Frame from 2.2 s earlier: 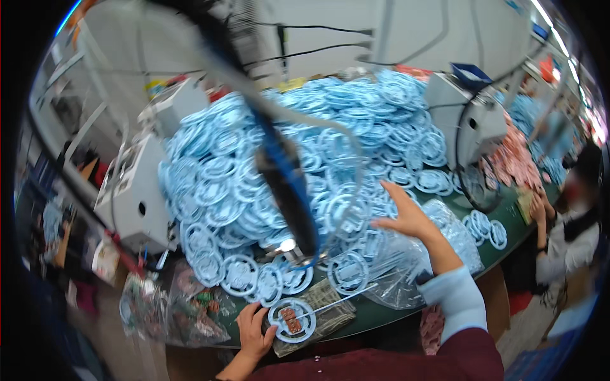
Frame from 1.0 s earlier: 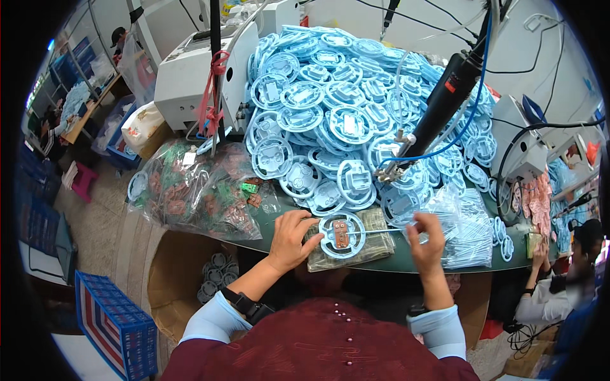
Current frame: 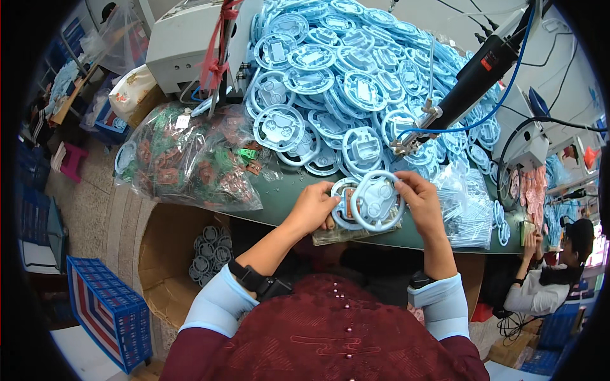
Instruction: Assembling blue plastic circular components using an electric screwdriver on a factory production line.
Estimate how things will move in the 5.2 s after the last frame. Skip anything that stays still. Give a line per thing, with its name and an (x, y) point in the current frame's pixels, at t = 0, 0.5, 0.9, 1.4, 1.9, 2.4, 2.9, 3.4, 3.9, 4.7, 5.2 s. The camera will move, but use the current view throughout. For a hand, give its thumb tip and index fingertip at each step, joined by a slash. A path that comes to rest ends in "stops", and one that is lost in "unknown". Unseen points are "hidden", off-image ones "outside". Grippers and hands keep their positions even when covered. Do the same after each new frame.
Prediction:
blue wheel-shaped shell with circuit board and stick: (346, 204) (341, 221) (341, 220) (342, 219) (341, 217) (361, 208) (348, 214) stops
blue wheel-shaped cover: (378, 201) (350, 217) (347, 217) (348, 216) (343, 217) (359, 215) (346, 217) stops
black electric screwdriver: (467, 88) (467, 88) (467, 88) (467, 88) (467, 88) (467, 88) (475, 88) (448, 97) (453, 103) (428, 109) (494, 107)
left hand: (339, 197)/(338, 191) (326, 214)/(329, 206) (324, 212)/(331, 205) (324, 213)/(332, 204) (329, 211)/(333, 206) (333, 216)/(334, 203) (331, 232)/(336, 203) (337, 235)/(331, 192) (338, 234)/(329, 185) (343, 234)/(329, 186) (344, 229)/(334, 188)
right hand: (396, 183)/(391, 177) (349, 241)/(355, 187) (345, 248)/(350, 189) (347, 248)/(349, 189) (342, 249)/(345, 194) (444, 161)/(454, 147) (442, 92)/(452, 62) (406, 109)/(420, 80) (414, 109)/(424, 72) (373, 125)/(388, 90) (468, 97)/(479, 67)

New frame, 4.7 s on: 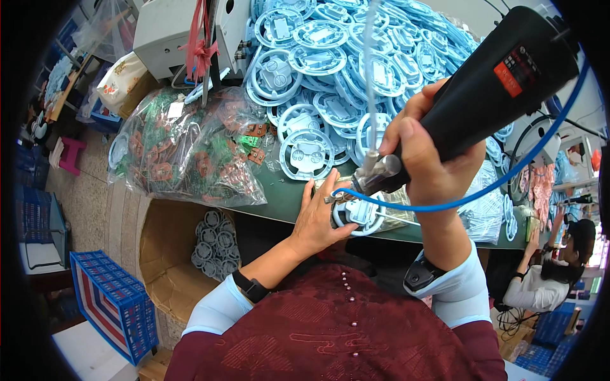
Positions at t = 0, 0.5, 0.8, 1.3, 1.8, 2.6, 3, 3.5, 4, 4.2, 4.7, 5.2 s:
black electric screwdriver: (467, 110) (531, 114) (511, 113) (503, 95) stops
left hand: (351, 228)/(338, 178) (353, 224)/(344, 181) (306, 217)/(302, 196) (147, 158)/(145, 155) (231, 251)/(227, 240) (303, 263)/(310, 252) (292, 280)/(291, 273) (289, 281)/(282, 281) (288, 276)/(286, 272) (277, 245)/(275, 235) (269, 215)/(271, 209) (245, 214)/(246, 209)
right hand: (401, 122)/(419, 81) (508, 100)/(516, 66) (493, 106)/(503, 87) (501, 149)/(513, 134) (477, 214)/(477, 204) (436, 240)/(437, 234) (432, 230)/(431, 226) (411, 222)/(411, 215) (403, 238)/(405, 232) (339, 234)/(339, 226) (398, 246)/(404, 240) (406, 252)/(411, 246)

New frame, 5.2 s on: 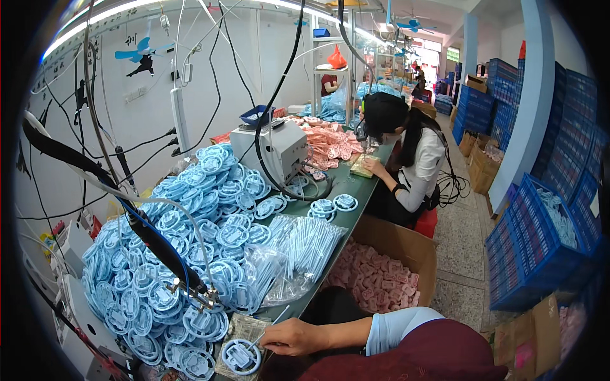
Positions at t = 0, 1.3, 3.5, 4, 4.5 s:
right hand: (269, 350)/(265, 346) (291, 335)/(283, 329) unknown

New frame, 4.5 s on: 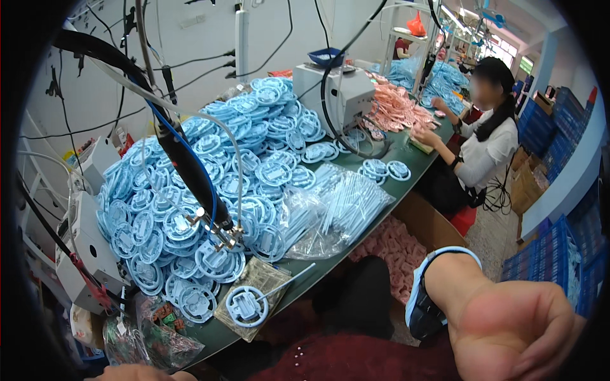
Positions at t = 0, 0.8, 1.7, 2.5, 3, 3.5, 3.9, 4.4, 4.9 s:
crumpled white tissue: hidden (261, 314) (250, 314) (275, 349) (272, 359) (281, 348) (276, 353) (271, 356) (271, 356)

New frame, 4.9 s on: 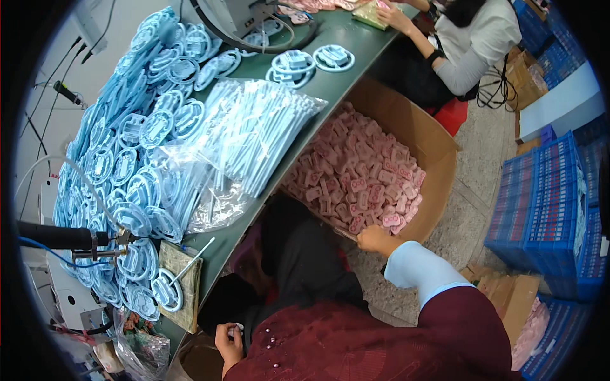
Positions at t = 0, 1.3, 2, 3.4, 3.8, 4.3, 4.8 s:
left hand: (236, 329)/(234, 327) (234, 323)/(230, 321) (217, 347)/(212, 343) (234, 321)/(229, 309) (241, 321)/(237, 308) stops
right hand: (359, 244)/(366, 240) (343, 230)/(349, 227) (338, 235)/(345, 235) (297, 266)/(292, 249) (298, 265)/(293, 251) (299, 261)/(295, 247) (300, 260)/(297, 246)

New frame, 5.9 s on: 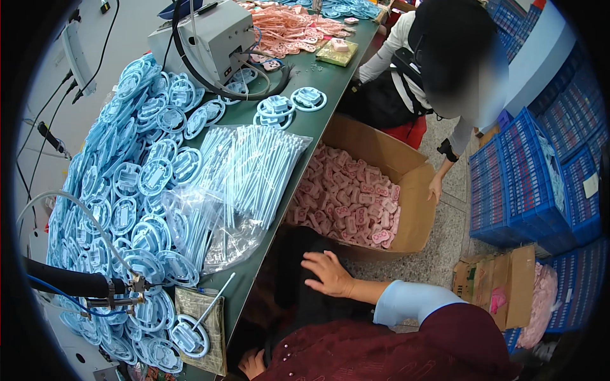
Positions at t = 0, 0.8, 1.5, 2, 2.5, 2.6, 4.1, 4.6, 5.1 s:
left hand: (263, 357)/(256, 350) (271, 365)/(266, 359) (272, 369)/(266, 363) (278, 376)/(267, 366) outside/(268, 371) outside/(269, 372) unknown
right hand: (310, 280)/(308, 262) (338, 246)/(339, 244) (336, 253)/(337, 253) (341, 234)/(346, 212) (388, 203)/(392, 169) (391, 196)/(397, 160) outside/(217, 379) unknown

